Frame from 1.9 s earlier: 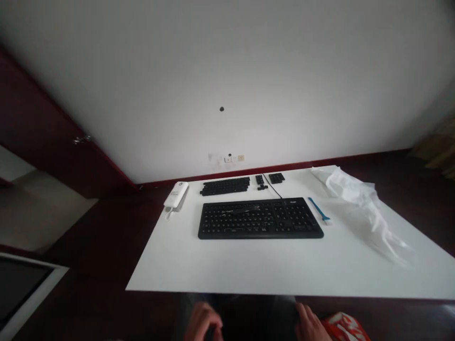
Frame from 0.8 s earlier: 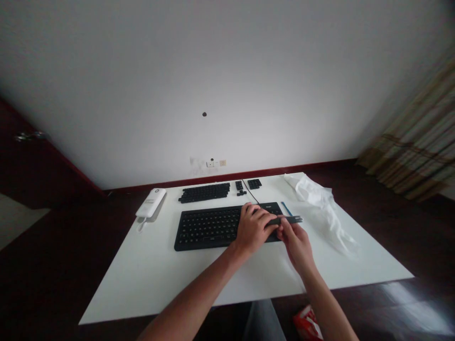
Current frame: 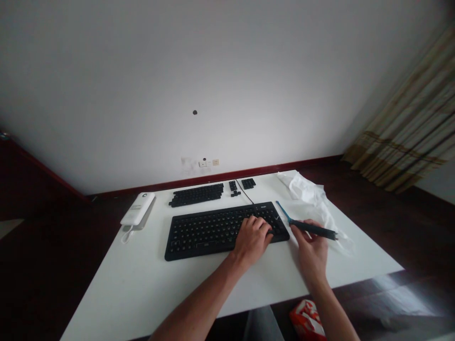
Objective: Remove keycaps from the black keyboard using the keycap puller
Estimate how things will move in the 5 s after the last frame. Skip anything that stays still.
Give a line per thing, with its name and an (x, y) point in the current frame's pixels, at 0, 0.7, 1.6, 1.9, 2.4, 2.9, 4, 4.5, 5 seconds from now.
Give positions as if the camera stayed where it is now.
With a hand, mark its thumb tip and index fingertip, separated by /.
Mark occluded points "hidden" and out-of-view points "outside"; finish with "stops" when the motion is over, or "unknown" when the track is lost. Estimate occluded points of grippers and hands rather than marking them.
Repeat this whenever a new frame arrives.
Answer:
black keycap puller tool: (313, 229) (306, 236) (310, 237) (308, 237) (303, 235) (292, 218) (302, 227) (298, 220) hidden
right hand: (293, 224)/(303, 223) (285, 227)/(288, 223) (289, 225)/(288, 222) (286, 225)/(285, 228) (281, 227)/(280, 228) (275, 224)/(276, 229) (279, 228)/(280, 231) (278, 224)/(280, 227) unknown

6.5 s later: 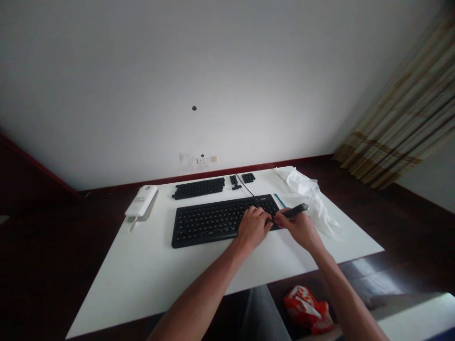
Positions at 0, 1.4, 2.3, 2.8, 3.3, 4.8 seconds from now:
black keycap puller tool: (294, 211) (315, 220) (319, 222) stops
right hand: (276, 215)/(277, 218) (295, 213)/(293, 216) (298, 214)/(295, 217) stops

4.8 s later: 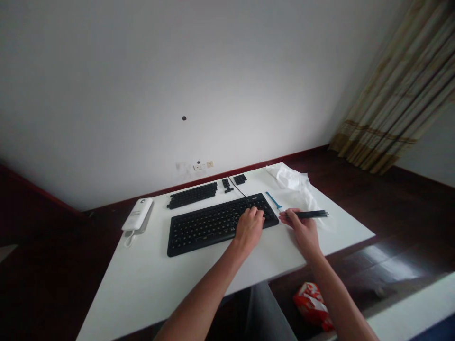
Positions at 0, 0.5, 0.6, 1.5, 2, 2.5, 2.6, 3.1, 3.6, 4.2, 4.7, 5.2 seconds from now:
left hand: (263, 220)/(263, 216) (263, 219)/(265, 216) (263, 222)/(267, 217) (258, 228)/(260, 221) (256, 221)/(257, 221) (258, 220)/(258, 223) (257, 220)/(258, 223) (258, 220)/(259, 223) (257, 220)/(258, 223) (258, 222)/(259, 226) (243, 211)/(251, 204) (248, 218)/(251, 205)

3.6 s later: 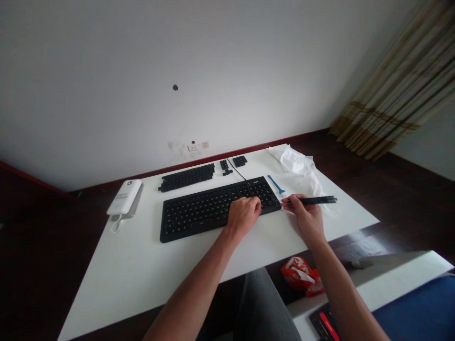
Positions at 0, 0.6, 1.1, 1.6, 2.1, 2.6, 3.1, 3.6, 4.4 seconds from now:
black keycap puller tool: (314, 200) (313, 200) (314, 200) (315, 201) (291, 194) (209, 169) (215, 168) (220, 170) (221, 170)
long black keycap: hidden hidden hidden (246, 201) (246, 190) (246, 179) (246, 169) (247, 169) (241, 169)
left hand: (258, 206)/(259, 208) (259, 207)/(260, 211) (244, 196)/(252, 188) (248, 204)/(252, 190) (270, 213)/(267, 187) (217, 179)/(221, 181) (220, 179)/(218, 187) (223, 181)/(218, 192) (224, 181)/(218, 192)
right hand: (291, 195)/(288, 198) (291, 195)/(288, 198) (292, 195)/(290, 198) (292, 195)/(290, 198) (278, 191)/(268, 197) (251, 209)/(240, 196) (247, 175)/(242, 172) (252, 171)/(249, 168) (244, 170)/(246, 170)

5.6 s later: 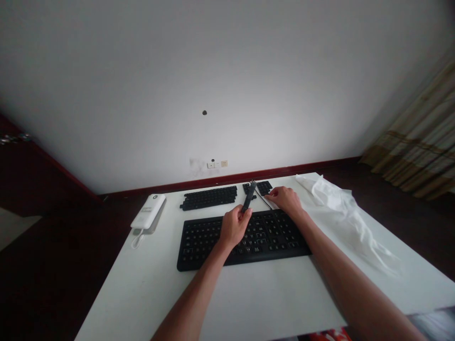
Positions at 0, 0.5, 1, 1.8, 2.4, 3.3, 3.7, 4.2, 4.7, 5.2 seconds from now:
black keycap puller tool: (249, 197) (249, 197) (249, 198) (280, 216) (295, 225) (352, 228) (349, 236) (335, 230) (325, 224) (323, 229)
left hand: (251, 209)/(244, 220) (252, 209)/(244, 221) (252, 209)/(245, 220) (276, 235)/(268, 232) (279, 236)/(270, 248) (283, 243)/(279, 231) (317, 266)/(300, 237) (311, 257)/(303, 242) (305, 259)/(304, 248) (303, 257)/(310, 247)
right hand: (266, 196)/(270, 196) (265, 195)/(271, 196) (268, 194)/(272, 195) (273, 218)/(267, 221) (287, 227)/(279, 225) (333, 230)/(329, 224) (335, 238)/(331, 232) (325, 235)/(319, 228) (312, 232)/(308, 230) (311, 238)/(306, 235)

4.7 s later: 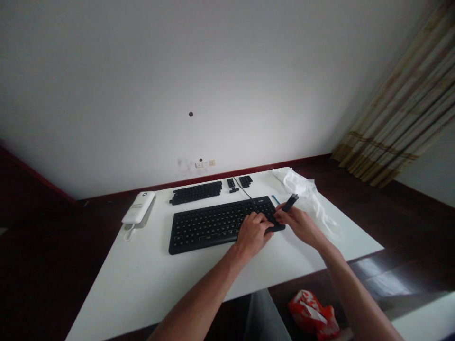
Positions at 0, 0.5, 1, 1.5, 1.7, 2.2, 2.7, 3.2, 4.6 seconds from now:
black keycap puller tool: (288, 205) (286, 208) (281, 207) (291, 208) (294, 206) (287, 179) (289, 178) stops
black keycap: hidden hidden hidden hidden hidden (275, 225) (271, 223) (259, 194) hidden
left hand: (274, 233)/(275, 226) (273, 233)/(278, 224) (274, 233)/(278, 224) (273, 233)/(279, 225) (273, 232)/(279, 223) (276, 232)/(278, 220) (278, 227)/(275, 221) (261, 196)/(261, 194) (252, 186)/(253, 187)
right hand: (278, 211)/(277, 211) (277, 216)/(275, 215) (276, 216)/(272, 217) (284, 219)/(277, 218) (287, 215)/(280, 215) (277, 181)/(274, 183) (278, 178)/(277, 181) stops

